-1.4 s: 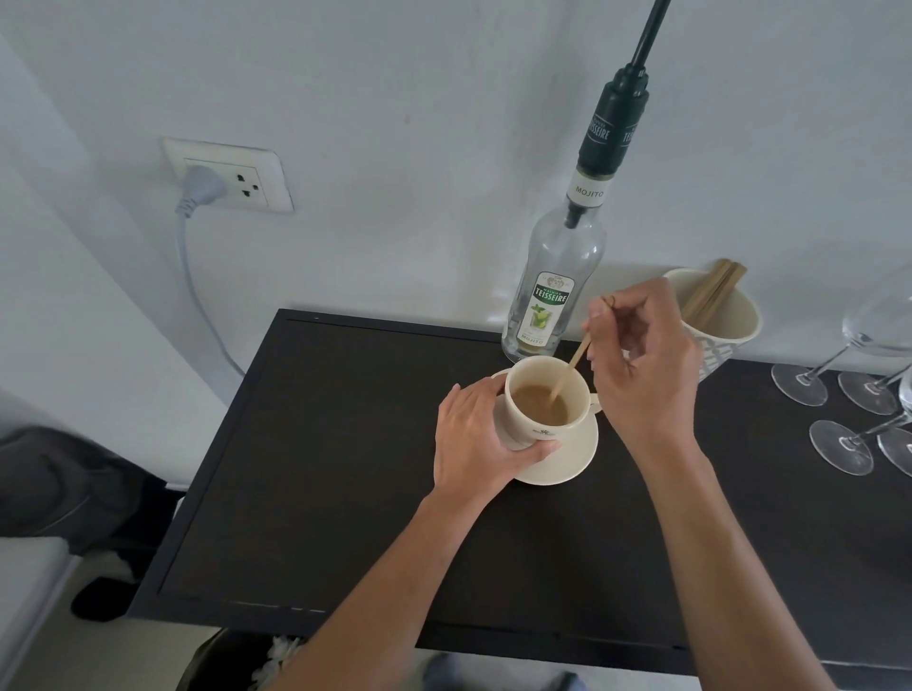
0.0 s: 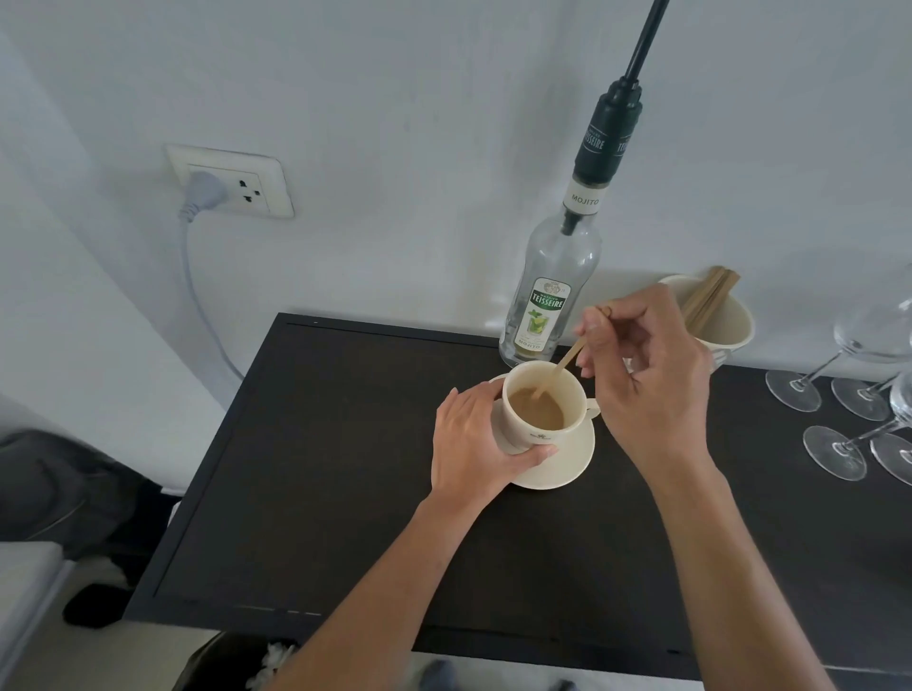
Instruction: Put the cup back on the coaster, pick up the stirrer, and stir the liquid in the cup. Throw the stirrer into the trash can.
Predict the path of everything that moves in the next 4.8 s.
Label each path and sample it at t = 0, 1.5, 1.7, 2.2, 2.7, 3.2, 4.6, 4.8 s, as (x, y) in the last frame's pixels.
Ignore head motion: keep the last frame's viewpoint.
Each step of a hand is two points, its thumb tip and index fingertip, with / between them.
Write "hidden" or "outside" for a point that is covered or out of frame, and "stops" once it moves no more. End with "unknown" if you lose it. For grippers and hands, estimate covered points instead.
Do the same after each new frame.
wooden stirrer: (566, 359) (302, 544) outside outside outside hidden hidden hidden
left hand: (555, 446)/(508, 384) (172, 603)/(134, 589) outside outside outside outside outside outside
right hand: (593, 307)/(605, 320) (298, 484)/(312, 480) outside outside outside outside outside outside/(38, 390)

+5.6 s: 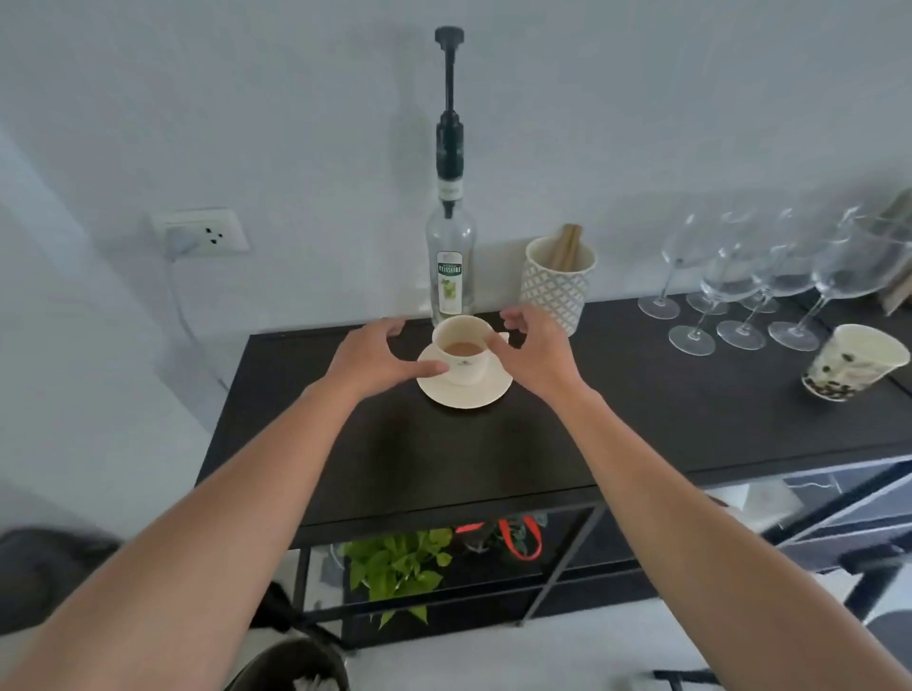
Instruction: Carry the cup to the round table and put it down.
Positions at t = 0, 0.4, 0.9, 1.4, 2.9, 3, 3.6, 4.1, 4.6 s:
cream coffee cup: (463, 348) (463, 348) (463, 348) (460, 353) outside hidden hidden hidden hidden
cream saucer: (465, 378) (465, 378) (465, 378) (461, 385) outside hidden hidden hidden hidden
left hand: (449, 368)/(403, 325) (460, 410)/(415, 342) (468, 409)/(425, 336) (463, 417)/(412, 341) unknown
right hand: (485, 336)/(502, 319) (483, 399)/(516, 334) (479, 409)/(513, 311) (474, 418)/(502, 321) outside outside unknown

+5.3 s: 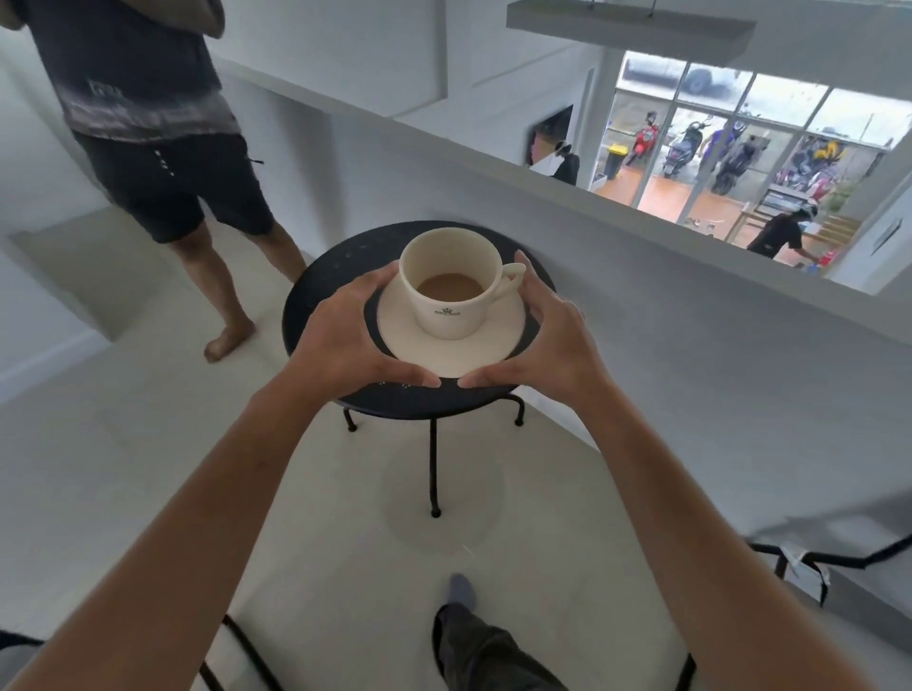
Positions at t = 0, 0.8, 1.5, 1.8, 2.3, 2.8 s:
cream coffee cup: (450, 281) (416, 177) (417, 179) (422, 205) (420, 255) (431, 275)
cream saucer: (450, 325) (411, 204) (407, 198) (412, 219) (413, 262) (424, 281)
left hand: (440, 376)/(401, 266) (394, 231)/(394, 164) (379, 217)/(408, 162) (385, 238)/(412, 185) (387, 279)/(413, 236) (401, 295)/(424, 258)
right hand: (454, 383)/(506, 259) (403, 235)/(468, 171) (390, 226)/(466, 185) (395, 242)/(466, 210) (395, 284)/(459, 264) (405, 297)/(467, 282)

